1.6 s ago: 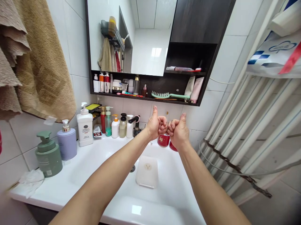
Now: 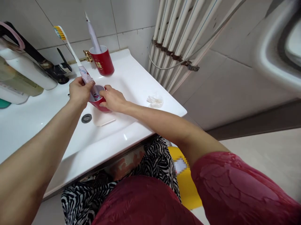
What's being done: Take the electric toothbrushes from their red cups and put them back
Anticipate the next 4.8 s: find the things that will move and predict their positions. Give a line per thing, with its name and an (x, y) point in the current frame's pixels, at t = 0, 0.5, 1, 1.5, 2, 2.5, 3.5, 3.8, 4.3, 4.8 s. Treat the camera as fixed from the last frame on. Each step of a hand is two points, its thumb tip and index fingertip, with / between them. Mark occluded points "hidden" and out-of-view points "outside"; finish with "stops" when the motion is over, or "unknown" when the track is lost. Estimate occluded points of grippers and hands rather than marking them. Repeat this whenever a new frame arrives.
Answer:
Hello Kitty electric toothbrush: (88, 80) (59, 98) (90, 109) (94, 112) (94, 110) (101, 116) (90, 110) (91, 112) (94, 114) (94, 115)
white toothbrush head: (66, 42) outside (64, 53) (73, 59) (76, 58) (96, 51) (77, 74) (76, 77) stops
white toothbrush head: hidden (90, 77) (90, 77) (90, 77) (90, 77) (90, 77) (90, 77) (93, 66) (101, 64) (100, 63)
left hand: (95, 81)/(92, 79) (51, 79)/(48, 78) (75, 92)/(94, 100) (75, 93)/(97, 103) (76, 93)/(98, 104) (83, 96)/(102, 108) (59, 92)/(87, 96) (62, 92)/(89, 100) (76, 93)/(96, 105) (76, 93)/(97, 104)
right hand: (100, 104)/(100, 98) (99, 106)/(98, 99) (66, 66)/(70, 68) (78, 70)/(81, 78) (79, 70)/(82, 77) (93, 61)/(94, 68) (84, 77)/(82, 77) (79, 69)/(82, 73) (76, 60)/(84, 67) (76, 62)/(86, 70)

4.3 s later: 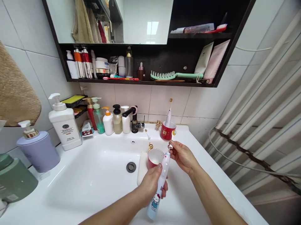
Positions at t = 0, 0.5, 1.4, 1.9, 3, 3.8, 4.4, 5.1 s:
Hello Kitty electric toothbrush: (160, 184) (159, 184) (159, 184) (159, 183) (157, 179) (156, 177) (159, 147) (182, 144)
red cup with gold handle: (155, 159) (155, 159) (155, 159) (155, 159) (155, 159) (155, 159) (157, 165) (181, 161)
white toothbrush head: (173, 137) (172, 137) (172, 136) (171, 135) (168, 135) (168, 135) (173, 119) (188, 119)
left hand: (160, 162)/(166, 177) (159, 161)/(167, 177) (158, 161)/(167, 176) (157, 161)/(165, 176) (155, 157)/(163, 173) (155, 156)/(163, 172) (153, 163)/(154, 157) (182, 164)/(183, 158)
right hand: (170, 140)/(170, 144) (169, 141)/(170, 146) (168, 142)/(169, 147) (167, 142)/(168, 146) (164, 142)/(164, 149) (166, 142)/(164, 149) (166, 133)/(163, 132) (184, 136)/(180, 133)

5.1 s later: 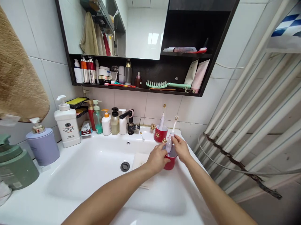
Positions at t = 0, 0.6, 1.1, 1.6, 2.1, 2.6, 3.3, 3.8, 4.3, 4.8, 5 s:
Hello Kitty electric toothbrush: (169, 144) (178, 130) stops
pink and blue electric toothbrush: (162, 123) (162, 123) (160, 128) (147, 152) (153, 151) (151, 169) (152, 170) (153, 173) (147, 166) stops
red cup with gold handle: (169, 160) (178, 142) (173, 141) (176, 139) stops
red cup with gold handle: (160, 134) (160, 134) (161, 140) (149, 167) (146, 166) (145, 157) stops
white toothbrush head: (175, 122) (181, 114) stops
white toothbrush head: (164, 109) (164, 109) (164, 113) (148, 131) (161, 121) (160, 134) (161, 134) (165, 135) (144, 133) (143, 134) (142, 134)
left hand: (169, 161)/(170, 156) (179, 140)/(178, 136) (160, 141)/(160, 139) (148, 168)/(149, 167) (143, 150)/(146, 152) (148, 154)/(155, 166) (151, 156)/(155, 168) (151, 158)/(157, 171) (142, 151)/(150, 161) stops
right hand: (171, 137)/(169, 135) (179, 123)/(176, 123) (176, 128)/(176, 125) (147, 150)/(145, 148) (156, 140)/(153, 140) (159, 138)/(156, 138) (159, 139)/(158, 141) (164, 137)/(163, 139) (146, 136)/(147, 138) (141, 138)/(140, 136) (145, 137)/(144, 137)

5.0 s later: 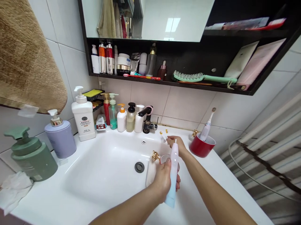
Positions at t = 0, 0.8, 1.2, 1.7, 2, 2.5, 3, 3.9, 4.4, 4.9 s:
pink and blue electric toothbrush: (173, 174) (181, 189) (181, 189) (181, 187) (180, 186) (171, 168) (175, 153) (187, 123) (184, 121) (186, 125)
red cup with gold handle: (166, 163) (166, 163) (166, 163) (166, 163) (166, 163) (166, 163) (173, 176) (182, 138) (181, 137) (185, 139)
white toothbrush head: (163, 136) (195, 144) (195, 142) (192, 141) (192, 141) (176, 129) (189, 126) (192, 108) (186, 108) (190, 108)
left hand: (168, 157)/(177, 170) (179, 169)/(186, 186) (180, 168)/(186, 185) (178, 167)/(186, 184) (180, 166)/(185, 182) (167, 153)/(176, 165) (170, 172)/(170, 164) (181, 138)/(183, 137) (177, 134)/(184, 132) (192, 133)/(180, 113)
right hand: (167, 139)/(165, 139) (195, 146)/(194, 150) (193, 146)/(193, 153) (190, 147)/(189, 154) (189, 147)/(188, 154) (171, 161)/(168, 157) (174, 149)/(175, 147) (184, 125)/(184, 128) (182, 125)/(181, 127) (199, 136)/(211, 121)

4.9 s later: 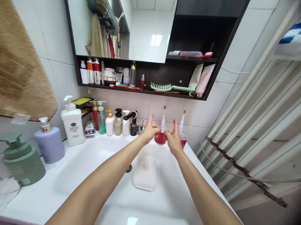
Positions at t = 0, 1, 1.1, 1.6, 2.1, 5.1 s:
Hello Kitty electric toothbrush: (181, 130) (181, 130) (179, 131) (179, 146) (154, 157) (136, 170)
red cup with gold handle: (182, 141) (177, 142) (177, 142) (171, 156) (149, 167) (147, 163)
white toothbrush head: (184, 116) (184, 116) (184, 116) (190, 127) (162, 139) (139, 135)
left hand: (161, 130)/(153, 115) (150, 142)/(153, 160) (149, 151)/(150, 169) (151, 157)/(151, 160) (147, 163)/(146, 153) (133, 160)/(139, 167)

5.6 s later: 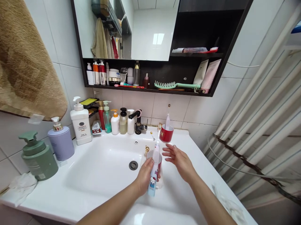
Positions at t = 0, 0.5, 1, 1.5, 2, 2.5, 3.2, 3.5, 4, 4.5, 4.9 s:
Hello Kitty electric toothbrush: (154, 170) (156, 172) (162, 174) (162, 173) (160, 175) (158, 170) (153, 163) (154, 166) (152, 166) stops
white toothbrush head: (159, 133) (165, 136) (167, 136) (170, 137) (169, 137) (164, 136) (154, 129) (158, 130) (158, 132) (150, 133) (150, 133)
left hand: (154, 159)/(157, 165) (154, 157)/(161, 169) (158, 158)/(165, 169) (160, 157)/(167, 170) (158, 157)/(167, 171) (156, 155)/(163, 166) (149, 148)/(157, 157) (151, 151)/(159, 160) (151, 152)/(158, 163) (147, 149)/(155, 159) (149, 150)/(156, 160)
right hand: (174, 146)/(167, 146) (163, 142)/(160, 146) (165, 141)/(163, 144) (169, 142)/(166, 145) (167, 142)/(166, 146) (164, 143)/(161, 144) (166, 130)/(167, 129) (158, 138)/(155, 141) (157, 138)/(156, 138) (148, 135)/(147, 137) (152, 137)/(152, 137)

